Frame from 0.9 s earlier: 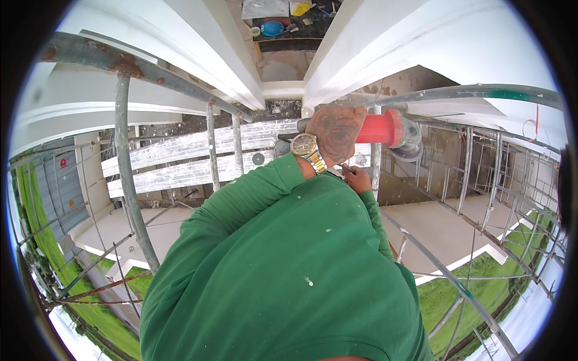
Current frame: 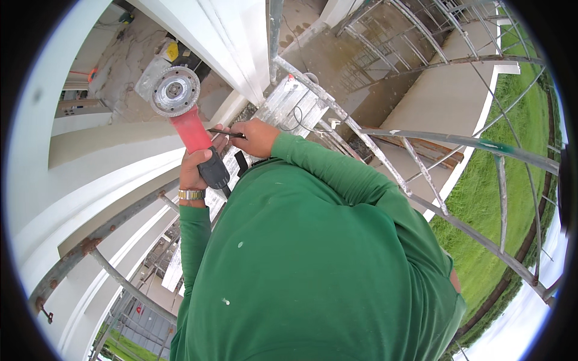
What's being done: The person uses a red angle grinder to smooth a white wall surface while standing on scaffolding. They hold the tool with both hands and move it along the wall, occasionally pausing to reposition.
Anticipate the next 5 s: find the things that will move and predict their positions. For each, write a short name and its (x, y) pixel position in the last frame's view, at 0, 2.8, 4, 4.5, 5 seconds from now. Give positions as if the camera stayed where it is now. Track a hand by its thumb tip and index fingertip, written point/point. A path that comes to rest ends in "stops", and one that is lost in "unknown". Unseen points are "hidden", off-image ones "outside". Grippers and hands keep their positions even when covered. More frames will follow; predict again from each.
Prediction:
red angle grinder: (191, 131) (203, 238) (270, 223) (273, 260) (203, 259)
left hand: (207, 154)/(211, 133) (213, 235)/(217, 228) (286, 204)/(282, 209) (266, 255)/(262, 250) (300, 205)/(297, 197)

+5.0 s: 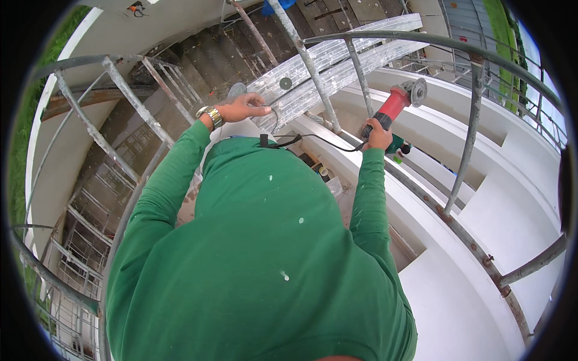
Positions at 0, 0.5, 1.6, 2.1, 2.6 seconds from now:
left hand: (268, 110)/(262, 104) (241, 74)/(236, 70) (428, 48)/(423, 42) (429, 52)/(428, 44) (431, 47)/(429, 38)
right hand: (370, 119)/(376, 120) (382, 113)/(384, 117) (373, 111)/(375, 113) stops

